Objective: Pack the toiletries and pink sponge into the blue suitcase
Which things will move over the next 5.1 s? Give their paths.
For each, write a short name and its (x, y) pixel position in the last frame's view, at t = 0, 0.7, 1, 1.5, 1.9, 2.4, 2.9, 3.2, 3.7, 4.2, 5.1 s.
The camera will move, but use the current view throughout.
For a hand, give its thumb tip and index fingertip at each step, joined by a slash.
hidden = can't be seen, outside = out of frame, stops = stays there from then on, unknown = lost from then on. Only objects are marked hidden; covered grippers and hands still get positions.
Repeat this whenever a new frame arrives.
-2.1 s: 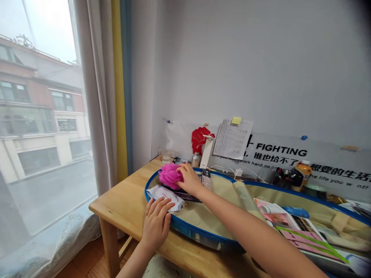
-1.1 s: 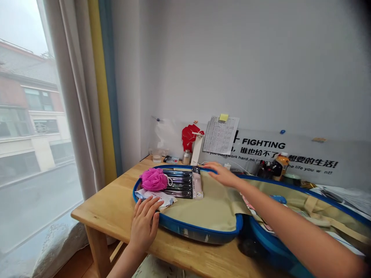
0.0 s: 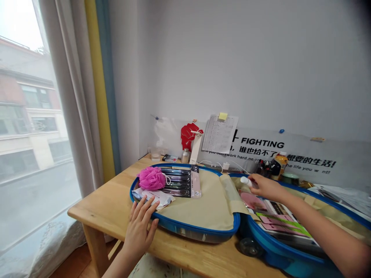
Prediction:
small white tube: (246, 181) (180, 196) (180, 198) (186, 201) stops
slim pink and green packet: (277, 219) (277, 219) (277, 219) (277, 219) (272, 220) (271, 220) (275, 199) (225, 182) (181, 190) (184, 193) (185, 196)
slim pink and green packet: (281, 225) (281, 225) (281, 225) (281, 225) (281, 225) (281, 225) (281, 225) (281, 225) hidden hidden (270, 217)
right hand: (249, 187)/(245, 183) (176, 199)/(179, 191) (178, 201)/(180, 193) (248, 192)/(243, 189) (287, 226)/(276, 220) (279, 222)/(278, 219) (267, 194)/(270, 197) (227, 193)/(221, 185) (183, 195)/(182, 188) (185, 191)/(184, 185) (284, 221)/(273, 218)

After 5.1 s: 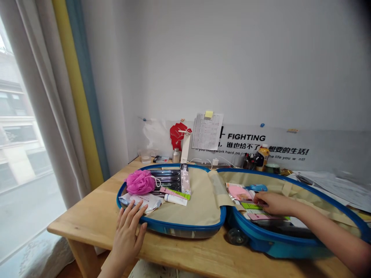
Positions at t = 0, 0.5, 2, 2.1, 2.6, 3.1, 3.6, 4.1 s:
slim pink and green packet: (253, 206) (242, 189) (173, 193) stops
slim pink and green packet: (267, 217) (267, 217) (267, 217) (267, 217) (259, 216) (247, 186) (171, 182) (171, 187)
right hand: (266, 208)/(257, 206) (248, 188)/(250, 190) (222, 184)/(220, 182) (240, 193)/(237, 190) (272, 220)/(264, 214) (242, 188)/(243, 188) (175, 186)/(174, 181) (173, 185)/(173, 181)

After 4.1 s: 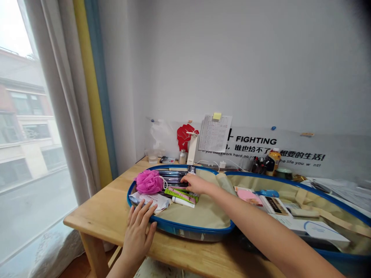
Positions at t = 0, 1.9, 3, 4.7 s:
long white carton: (288, 223) hidden (171, 201) (172, 208)
left hand: (152, 220)/(156, 205) (152, 220)/(156, 205) (153, 220)/(148, 201) (153, 220)/(155, 205)

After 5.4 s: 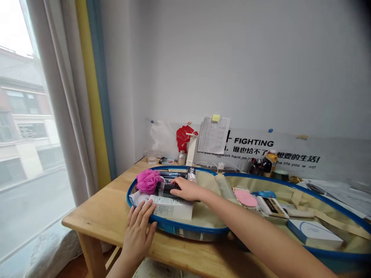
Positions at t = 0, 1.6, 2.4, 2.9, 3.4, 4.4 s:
long black bottle: (173, 192) (181, 197) stops
pack of cotton swabs: (271, 206) (271, 206) (262, 198) (211, 181) (204, 182) (205, 183)
round light pink sponge: (246, 198) (246, 198) (246, 198) (246, 198) (245, 193) (244, 186)
right hand: (171, 192)/(171, 184) (219, 174)/(217, 174) (267, 202)/(258, 189) (214, 189)/(210, 171) (203, 184)/(203, 169) (243, 195)/(237, 178)

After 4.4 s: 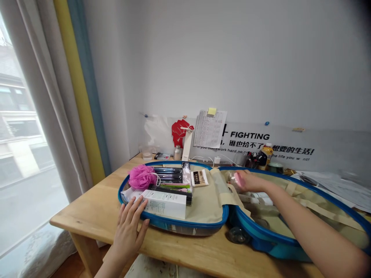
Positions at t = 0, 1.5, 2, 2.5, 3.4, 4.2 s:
round light pink sponge: (238, 180) (205, 194) stops
white and blue box: (306, 226) (306, 226) (301, 223) (262, 219) (197, 212) (199, 210)
pale green tube: (248, 199) (248, 199) (248, 199) (248, 199) (248, 199) (241, 198)
right hand: (238, 189)/(232, 173) (251, 185)/(254, 186) (318, 237)/(290, 215) unknown

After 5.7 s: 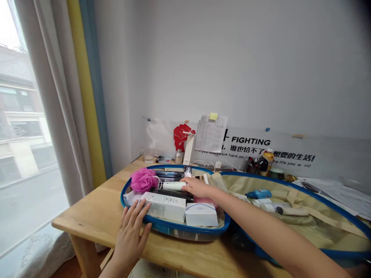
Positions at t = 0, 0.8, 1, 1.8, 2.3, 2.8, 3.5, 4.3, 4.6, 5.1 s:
small clear bottle with label: (243, 199) (243, 199) (241, 200) (241, 182) (190, 174) (182, 182) (177, 182) stops
small flat cream box: hidden hidden hidden hidden hidden hidden hidden hidden (236, 189) (208, 171)
right hand: (181, 188)/(180, 183) (233, 188)/(236, 189) (237, 200)/(238, 198) (241, 183)/(243, 185) (198, 182)/(191, 170) (190, 186)/(185, 178) (190, 179)/(188, 176) unknown

